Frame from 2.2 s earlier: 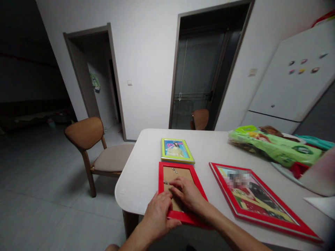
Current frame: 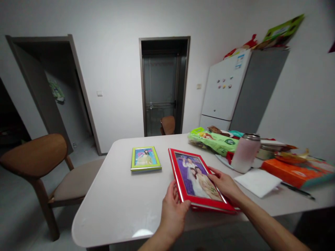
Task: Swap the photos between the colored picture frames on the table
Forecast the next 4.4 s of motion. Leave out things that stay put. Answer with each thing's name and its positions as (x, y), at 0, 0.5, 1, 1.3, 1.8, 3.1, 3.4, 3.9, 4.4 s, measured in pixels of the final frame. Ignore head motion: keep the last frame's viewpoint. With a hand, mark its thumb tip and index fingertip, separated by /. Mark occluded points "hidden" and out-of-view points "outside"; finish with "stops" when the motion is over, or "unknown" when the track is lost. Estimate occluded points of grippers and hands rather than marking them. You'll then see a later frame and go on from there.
red picture frame with purple photo: (197, 178) (204, 183) stops
lime green picture frame: (146, 158) (146, 158) (145, 159) (142, 177) (150, 193) (147, 208) stops
brown backing board of green frame: hidden hidden hidden hidden (139, 196) (142, 208) (136, 210) (139, 213) (141, 210)
photo of woman in yellow dress with cream insert sheet: (146, 158) (146, 158) (144, 158) (141, 175) hidden hidden hidden hidden hidden
left hand: (193, 199)/(180, 178) (183, 204)/(178, 186) (139, 189)/(136, 187) (128, 184)/(130, 182) (152, 227)/(152, 200) outside/(139, 237) outside/(140, 238) outside/(139, 238) outside/(140, 234)
right hand: (207, 174)/(206, 167) (207, 172)/(205, 168) (145, 172)/(143, 170) (139, 196)/(136, 191) (157, 178)/(155, 170) (157, 194)/(155, 194) (140, 203)/(138, 203) (137, 190)/(137, 191) (140, 185)/(138, 184)

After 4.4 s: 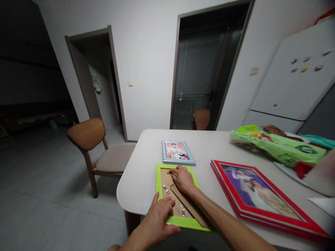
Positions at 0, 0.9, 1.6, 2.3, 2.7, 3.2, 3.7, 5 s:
lime green picture frame: (181, 196) (182, 195) (191, 200) (184, 195) (184, 194) (188, 193) (188, 196) (189, 196)
brown backing board of green frame: (180, 196) (179, 192) (165, 187) (146, 189) (141, 186) stops
photo of woman in yellow dress with cream insert sheet: hidden hidden (189, 197) (189, 197) (185, 194) (185, 189) (156, 188) (176, 182)
left hand: (181, 237)/(177, 216) (179, 233)/(175, 214) (154, 179)/(147, 172) (136, 180)/(135, 182) (129, 183)/(129, 176) (205, 213)/(199, 185) (140, 194)/(139, 181) (167, 185)/(163, 175)
right hand: (173, 173)/(170, 172) (181, 202)/(177, 191) (185, 186)/(182, 177) (192, 196)/(196, 202) (201, 188)/(200, 177) (196, 177)/(198, 164) (204, 187)/(204, 178) (188, 178)/(183, 174)

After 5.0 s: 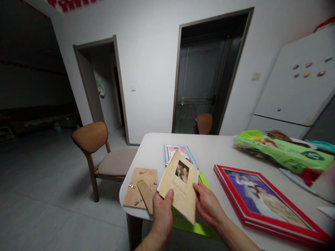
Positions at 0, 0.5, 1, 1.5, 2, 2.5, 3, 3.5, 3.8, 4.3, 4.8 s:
lime green picture frame: (197, 202) (197, 202) (197, 202) (197, 202) (197, 202) (197, 202) (189, 194) (189, 193) (188, 193) (187, 194) (187, 196)
brown backing board of green frame: (143, 189) (143, 189) (143, 189) (144, 188) (142, 192) (186, 193) stops
photo of woman in yellow dress with cream insert sheet: (180, 185) (193, 195) (192, 196) (187, 195) (192, 198) hidden hidden hidden hidden hidden hidden
left hand: (171, 188)/(166, 178) (183, 218)/(180, 198) (187, 224)/(185, 209) (153, 221)/(152, 194) (138, 214)/(137, 192) (188, 222)/(181, 197) (187, 215)/(186, 204) (192, 231)/(185, 211) (189, 230)/(183, 213) stops
right hand: (192, 182)/(187, 178) (203, 188)/(194, 178) (200, 185)/(199, 186) (179, 190)/(178, 183) (151, 205)/(148, 188) (205, 210)/(195, 196) (202, 202)/(196, 194) (201, 191)/(196, 191) (195, 211)/(187, 206) (189, 206)/(180, 200) (176, 193)/(172, 194)

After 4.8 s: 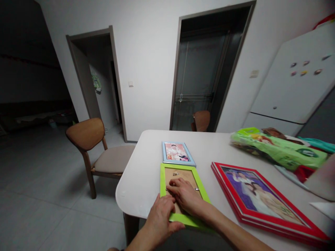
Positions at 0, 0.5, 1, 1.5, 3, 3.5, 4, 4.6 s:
lime green picture frame: (185, 195) (185, 194) (183, 187) (232, 179) (260, 195) stops
photo of woman in yellow dress with cream insert sheet: hidden hidden hidden (234, 177) (259, 193) stops
light blue picture frame: (177, 153) (177, 153) (177, 153) (177, 153) (181, 174) (183, 189) (170, 182) (174, 190)
brown backing board of blue frame: hidden hidden hidden hidden hidden hidden (171, 180) (174, 189)
pink portrait photo with cream insert sheet: (177, 152) (177, 152) (177, 152) (177, 152) (181, 172) (182, 186) hidden hidden
left hand: (186, 230)/(178, 214) (184, 231)/(178, 215) (180, 218)/(174, 207) (231, 195)/(213, 175) (185, 202)/(184, 183) (209, 229)/(209, 207) (161, 194)/(153, 180) (161, 209)/(157, 193)
right hand: (173, 191)/(169, 191) (176, 169)/(177, 172) (203, 168)/(199, 167) (236, 181)/(228, 175) (194, 199)/(183, 186) (212, 188)/(207, 180) (182, 197)/(176, 187) (182, 203)/(176, 195)

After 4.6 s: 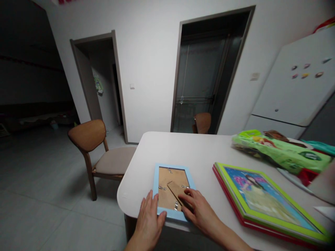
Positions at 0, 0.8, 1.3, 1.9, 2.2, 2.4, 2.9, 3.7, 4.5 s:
light blue picture frame: (175, 192) (176, 194) (176, 193) (176, 195) (178, 195) (178, 195) (180, 196) (182, 193) (187, 196)
brown backing board of blue frame: (175, 191) (176, 193) (174, 192) (174, 194) (176, 194) (176, 194) (177, 188) (142, 188) (137, 189)
pink portrait photo with cream insert sheet: hidden hidden hidden hidden hidden hidden hidden (181, 191) (156, 181)
left hand: (163, 211)/(158, 195) (164, 204)/(160, 187) (164, 204)/(161, 187) (166, 206)/(161, 187) (167, 207)/(162, 188) (167, 206)/(161, 188) (168, 202)/(162, 184) (130, 190)/(127, 178) (147, 185)/(145, 174)
right hand: (184, 206)/(177, 197) (187, 189)/(183, 187) (174, 185)/(171, 185) (165, 178)/(166, 179) (172, 173)/(170, 171) (173, 177)/(172, 172) (183, 192)/(180, 185) (199, 190)/(198, 179) (200, 188)/(201, 177)

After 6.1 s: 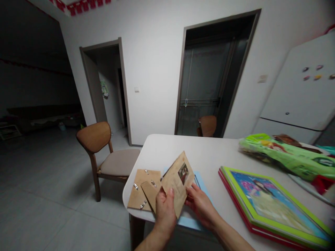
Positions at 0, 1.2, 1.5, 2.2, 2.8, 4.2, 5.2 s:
light blue picture frame: (193, 197) (193, 197) (193, 197) (193, 197) (187, 194) (188, 199) (187, 200)
brown backing board of blue frame: (146, 190) (147, 190) (147, 190) (187, 195) (186, 193) (186, 196) (186, 199)
pink portrait photo with cream insert sheet: (177, 183) (185, 195) (188, 197) hidden hidden hidden hidden
left hand: (171, 186)/(173, 179) (158, 221)/(157, 194) (133, 218)/(137, 195) (183, 222)/(181, 199) (189, 230)/(184, 209) (187, 234)/(182, 215) (187, 238)/(182, 206)

